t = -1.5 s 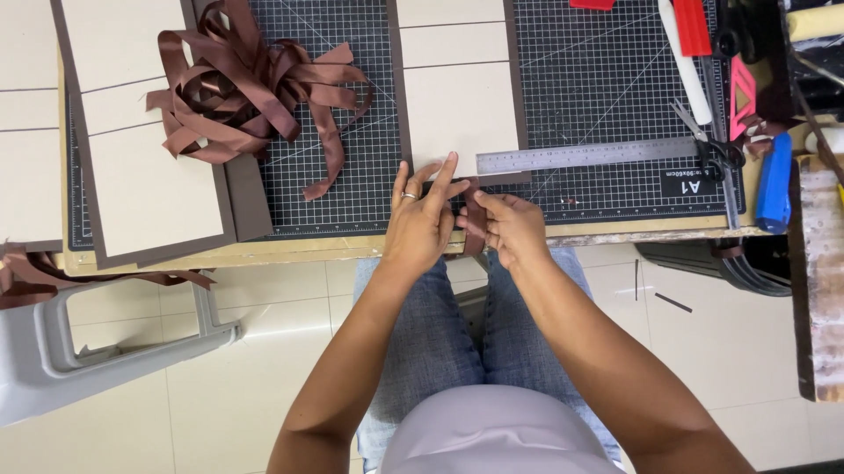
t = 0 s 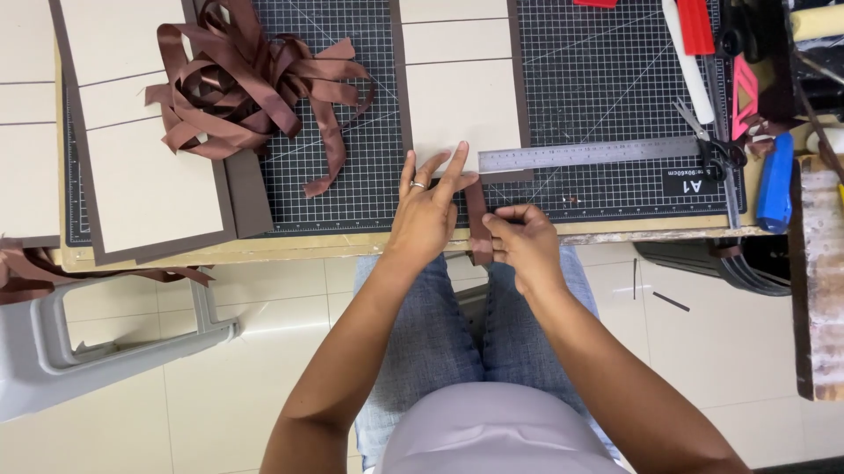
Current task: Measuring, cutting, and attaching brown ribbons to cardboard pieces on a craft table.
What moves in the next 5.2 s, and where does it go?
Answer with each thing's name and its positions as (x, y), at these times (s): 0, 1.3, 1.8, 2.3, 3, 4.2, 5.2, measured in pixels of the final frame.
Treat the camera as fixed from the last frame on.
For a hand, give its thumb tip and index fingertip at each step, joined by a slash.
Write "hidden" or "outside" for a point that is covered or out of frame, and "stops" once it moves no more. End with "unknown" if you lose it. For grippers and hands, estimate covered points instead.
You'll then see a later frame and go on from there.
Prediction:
steel ruler: (592, 154) (592, 154) (592, 154) (592, 154) (592, 154) (592, 154) (595, 128)
left hand: (447, 201)/(462, 145) (452, 196)/(473, 144) (443, 209)/(462, 156) (442, 214)/(462, 162) (431, 213)/(435, 169) (433, 211)/(436, 167) (437, 196)/(426, 143)
right hand: (482, 216)/(497, 210) (480, 242)/(490, 237) (478, 249)/(489, 244) (476, 269)/(488, 262) outside outside (529, 184)/(522, 152)

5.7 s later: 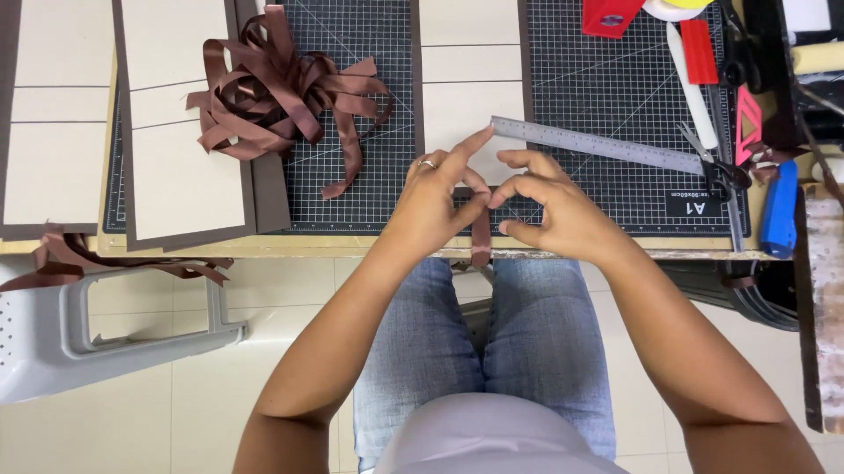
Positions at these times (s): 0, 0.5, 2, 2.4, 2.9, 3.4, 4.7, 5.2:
left hand: (484, 203)/(490, 134) (465, 194)/(435, 121) (467, 189)/(442, 129) (468, 190)/(437, 135) (463, 184)/(439, 132) (460, 190)/(449, 137) (469, 181)/(435, 116) (483, 201)/(436, 125)
right hand: (506, 228)/(496, 205) (501, 222)/(499, 183) (492, 184)/(494, 182) (490, 185)/(494, 185) (490, 186)/(494, 183) (493, 178)/(496, 177) (490, 238)/(487, 230) (510, 194)/(508, 193)

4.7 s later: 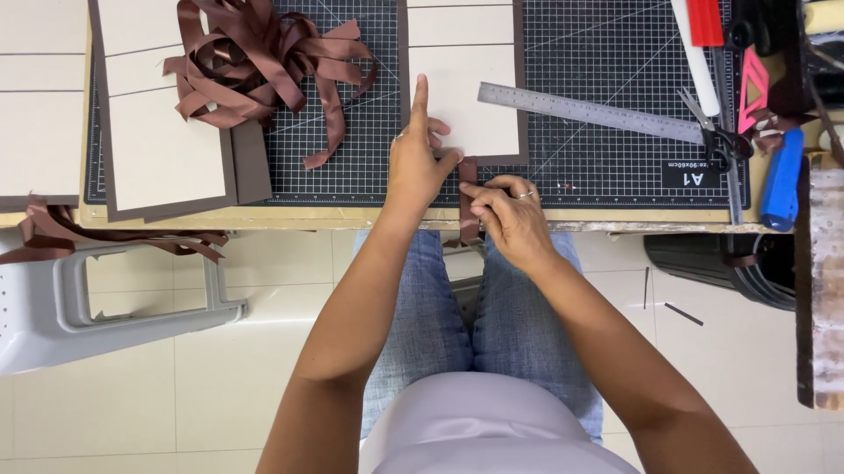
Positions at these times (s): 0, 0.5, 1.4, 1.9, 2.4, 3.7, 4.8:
left hand: (456, 151)/(418, 80) (470, 172)/(420, 90) (448, 143)/(419, 93) (460, 155)/(455, 104) (450, 141)/(448, 95) (455, 150)/(445, 79) (425, 134)/(409, 88)
right hand: (476, 209)/(474, 201) (496, 162)/(494, 161) (491, 148)/(492, 150) (487, 156)/(487, 156) (485, 155)/(483, 155) (479, 152)/(485, 151) (463, 149)/(494, 122)

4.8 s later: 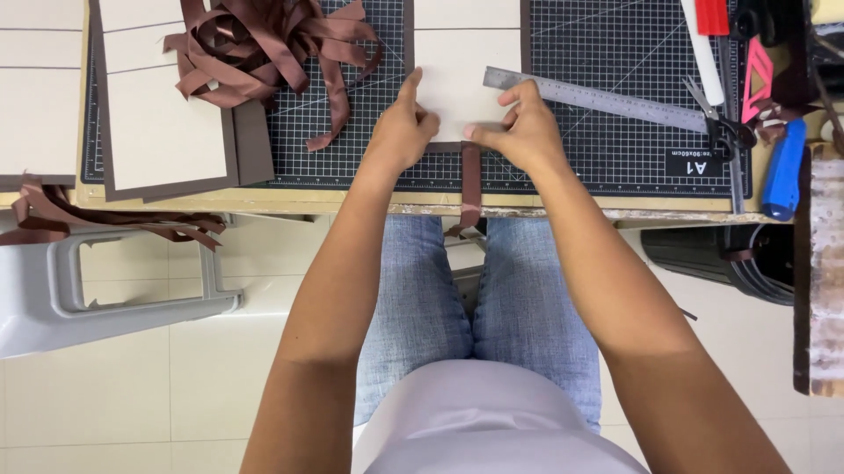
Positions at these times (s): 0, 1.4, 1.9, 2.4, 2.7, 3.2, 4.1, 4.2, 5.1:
cream cardboard panel with brown border: (467, 45) (467, 45) (467, 45) (467, 45) (468, 2) (440, 35) outside outside (462, 38)
steel ruler: (597, 100) (600, 99) (633, 71) stops
brown satin ribbon: (471, 200) (471, 200) (471, 200) (471, 200) (471, 200) (430, 204) (216, 18) (243, 2) outside
left hand: (431, 116)/(415, 70) (400, 116)/(397, 70) (405, 143)/(399, 100) (438, 168)/(435, 119) (431, 136)/(399, 87) (365, 108)/(306, 75) (27, 312)/outside (127, 287)/(51, 159) (450, 200)/(432, 115)
right hand: (469, 132)/(500, 106) (568, 102)/(582, 87) (617, 64)/(623, 59) (563, 98)/(563, 79) (513, 118)/(539, 80) (537, 90)/(536, 102) outside outside (624, 71)/(643, 50)

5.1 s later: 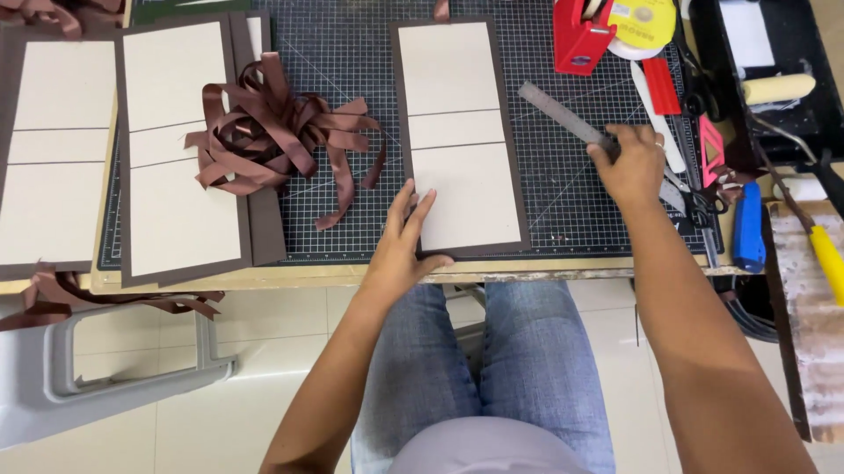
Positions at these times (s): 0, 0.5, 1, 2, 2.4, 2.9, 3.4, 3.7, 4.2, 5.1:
cream cardboard panel with brown border: (456, 132) (462, 112) (464, 111) (466, 119) stops
steel ruler: (603, 145) (600, 148) (592, 199) (575, 225) (576, 210) (583, 211) stops
left hand: (451, 264)/(432, 192) (445, 239)/(426, 174) (446, 235)/(429, 175) (452, 224)/(456, 190) (454, 227)/(460, 191) (469, 232)/(477, 193) stops
right hand: (595, 143)/(609, 126) (602, 161)/(605, 130) (593, 216)/(607, 204) (628, 245)/(629, 216) (597, 222)/(599, 198) (580, 215)/(574, 202) stops

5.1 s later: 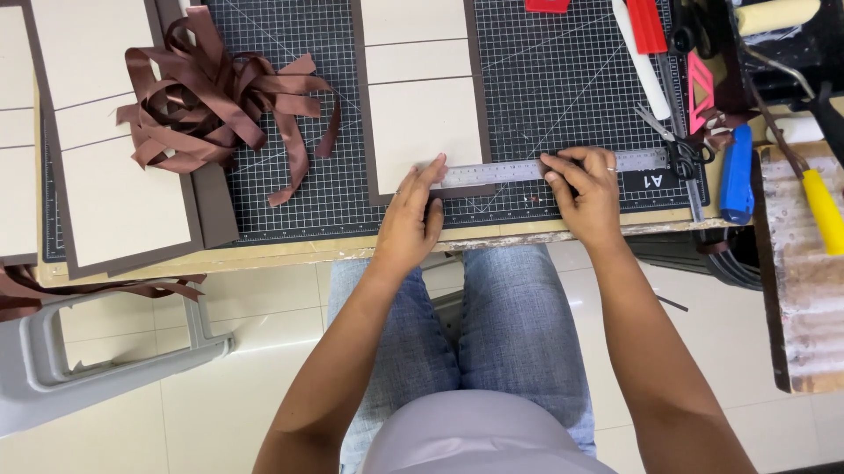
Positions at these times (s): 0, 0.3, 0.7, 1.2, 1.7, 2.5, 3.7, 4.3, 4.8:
brown satin ribbon: hidden hidden hidden hidden hidden hidden hidden (444, 301) (457, 287)
left hand: (436, 202)/(442, 157) (434, 202)/(443, 156) (434, 204)/(442, 158) (435, 203)/(443, 158) (434, 202)/(442, 158) (435, 201)/(443, 160) (202, 96)/outside (384, 183)/(371, 112) (465, 196)/(483, 164)
right hand: (551, 172)/(543, 158) (550, 173)/(543, 158) (550, 173)/(543, 158) (550, 172)/(543, 157) (550, 172)/(543, 157) (549, 172)/(548, 152) (533, 192)/(533, 152) (492, 256)/(480, 254) (480, 247)/(471, 246)

